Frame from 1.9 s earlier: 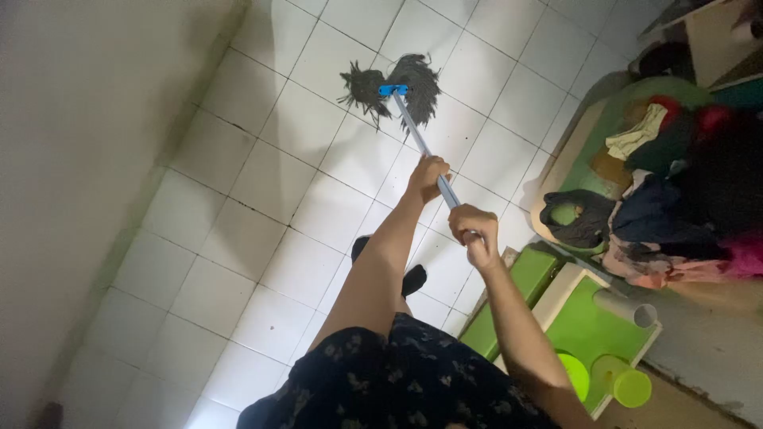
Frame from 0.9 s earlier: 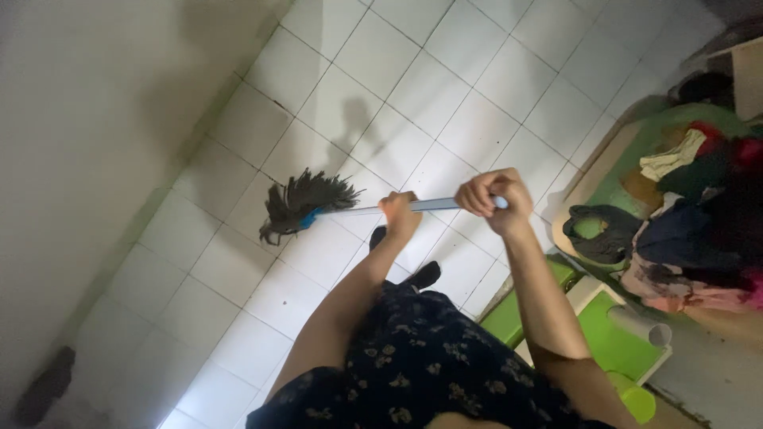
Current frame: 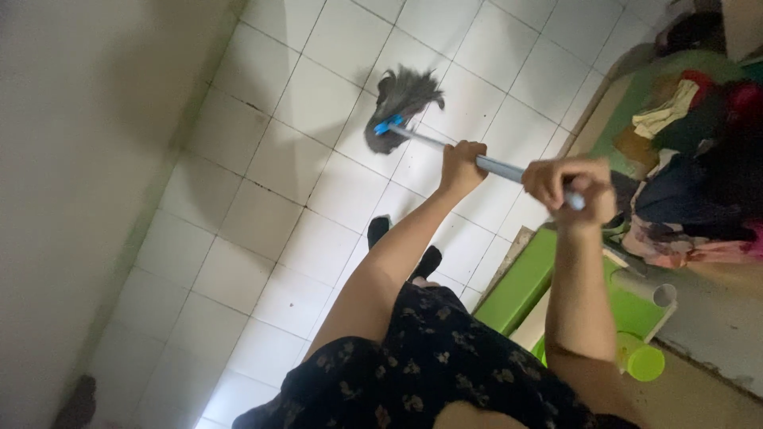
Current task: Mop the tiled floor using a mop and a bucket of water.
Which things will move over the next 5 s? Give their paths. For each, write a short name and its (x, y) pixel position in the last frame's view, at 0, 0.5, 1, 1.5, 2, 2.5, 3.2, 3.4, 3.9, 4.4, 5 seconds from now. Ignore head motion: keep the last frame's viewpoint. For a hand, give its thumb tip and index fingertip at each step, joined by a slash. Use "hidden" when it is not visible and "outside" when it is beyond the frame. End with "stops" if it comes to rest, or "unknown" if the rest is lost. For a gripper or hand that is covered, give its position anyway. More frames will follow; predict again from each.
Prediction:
string mop with light blue handle: (429, 142) (335, 245) (447, 260) (468, 265) (345, 272) (453, 348) (463, 355) (407, 326) (435, 356) (529, 397) (464, 288)
left hand: (484, 166)/(484, 165) (389, 231)/(381, 229) (497, 239)/(487, 241) (516, 267)/(518, 266) (376, 277)/(374, 277) (483, 353)/(478, 352) (488, 372)/(488, 369) (430, 328)/(431, 325) (461, 351)/(460, 344) (523, 393)/(529, 394) (461, 305)/(467, 292)
right hand: (611, 185)/(564, 206) (456, 248)/(454, 267) (617, 349)/(594, 352) (655, 395)/(618, 377) (417, 422)/(411, 403) outside outside outside outside outside outside/(488, 423)

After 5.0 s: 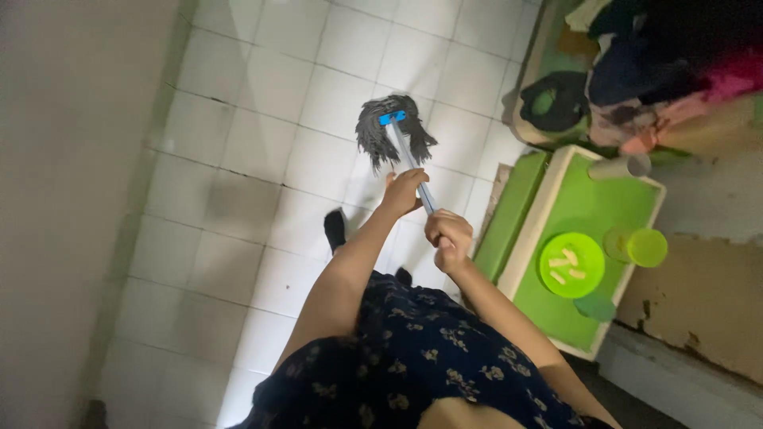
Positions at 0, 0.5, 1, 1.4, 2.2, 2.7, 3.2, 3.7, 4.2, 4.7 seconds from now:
string mop with light blue handle: (403, 148) (376, 41) outside outside outside outside outside outside outside outside
left hand: (424, 199)/(425, 184) (372, 131)/(374, 90) (433, 61)/(436, 53) (423, 39)/(426, 29) outside outside outside outside outside outside
right hand: (443, 238)/(437, 242) (394, 91)/(389, 104) (428, 1)/(418, 33) outside outside outside outside outside outside outside

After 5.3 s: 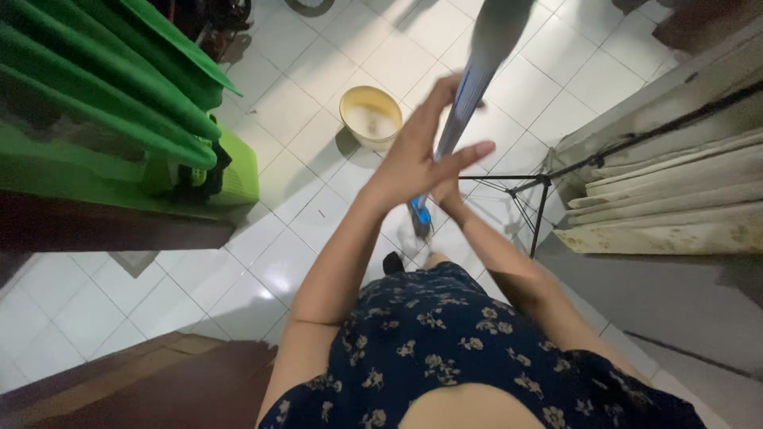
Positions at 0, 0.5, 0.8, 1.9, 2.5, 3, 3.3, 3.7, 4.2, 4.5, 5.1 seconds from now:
string mop with light blue handle: (444, 153) (413, 31) (390, 37) outside (386, 10) outside (388, 36) (393, 45) (418, 112) (419, 102) (402, 38)
left hand: (490, 151)/(476, 110) (352, 83)/(352, 85) (345, 64)/(346, 67) (345, 35)/(347, 42) (328, 53)/(330, 59) (339, 66)/(341, 73) (348, 99)/(349, 106) (348, 107)/(348, 113) (351, 114)/(351, 119) (369, 117)/(370, 120) (371, 114)/(376, 118)
right hand: (417, 160)/(423, 146) outside/(438, 11) (387, 28)/(397, 40) outside outside outside (376, 28)/(376, 43) (381, 34)/(382, 51) (390, 111)/(386, 110) (383, 101)/(385, 110) (374, 34)/(375, 51)

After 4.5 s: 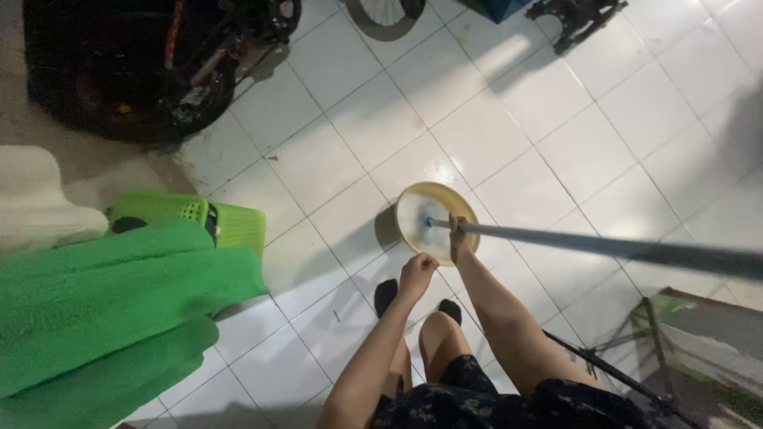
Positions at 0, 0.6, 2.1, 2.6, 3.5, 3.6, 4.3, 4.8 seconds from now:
string mop with light blue handle: (501, 232) (554, 252) (679, 411) (607, 406) outside (503, 424) outside outside
left hand: (436, 262)/(435, 263) (441, 262)/(445, 267) (483, 241)/(481, 250) (470, 250)/(478, 253) (452, 271)/(468, 231) (444, 276)/(468, 254) (467, 281)/(474, 290) (467, 289)/(495, 290)
right hand: (451, 214)/(449, 223) (505, 224)/(497, 247) outside (546, 251)/(530, 227) (470, 238)/(465, 223) (465, 233)/(459, 222) (441, 238)/(458, 228) (501, 204)/(468, 205)

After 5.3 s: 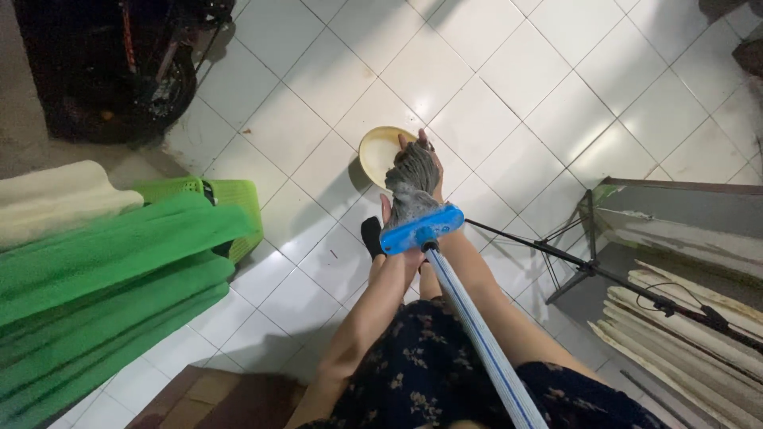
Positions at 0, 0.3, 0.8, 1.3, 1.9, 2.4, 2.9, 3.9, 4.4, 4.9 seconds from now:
string mop with light blue handle: (459, 298) (472, 302) (496, 291) (518, 278) (520, 280) (530, 278) (563, 270) (526, 412) outside outside
left hand: (386, 194)/(420, 187) (408, 191)/(432, 190) (439, 198)/(446, 200) (442, 184)/(451, 188) (437, 181)/(450, 183) (424, 151)/(447, 155) (421, 177)/(420, 179) (382, 299)/(379, 294) (415, 339)/(413, 336) (461, 386)/(460, 377)
right hand: (430, 141)/(408, 137) (411, 173)/(406, 158) (392, 154)/(401, 155) (391, 157)/(396, 156) (391, 157)/(396, 152) (471, 187)/(477, 159) (486, 225)/(474, 225) (467, 375)/(459, 381) (511, 424)/outside outside

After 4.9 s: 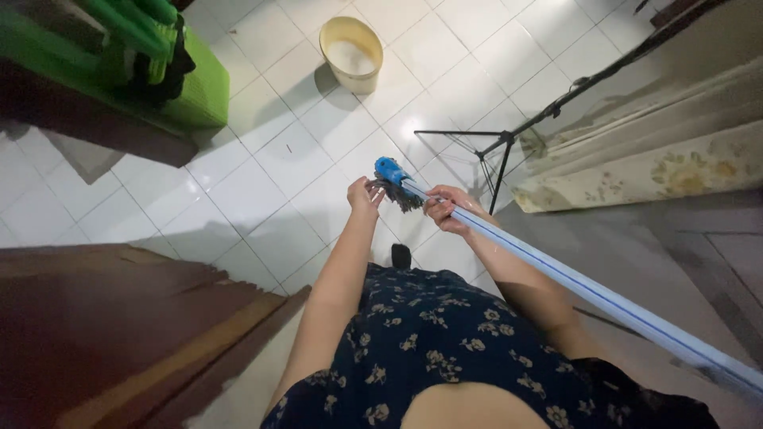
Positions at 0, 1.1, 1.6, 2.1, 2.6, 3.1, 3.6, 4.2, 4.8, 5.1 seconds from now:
string mop with light blue handle: (483, 228) (453, 384) (477, 426) outside outside outside outside outside outside outside
left hand: (365, 178)/(367, 176) (360, 294)/(360, 288) (402, 352)/(401, 343) outside outside/(481, 426) outside outside outside outside outside
right hand: (431, 189)/(436, 198) (411, 345)/(416, 351) (443, 399)/(424, 394) outside outside outside outside outside outside outside

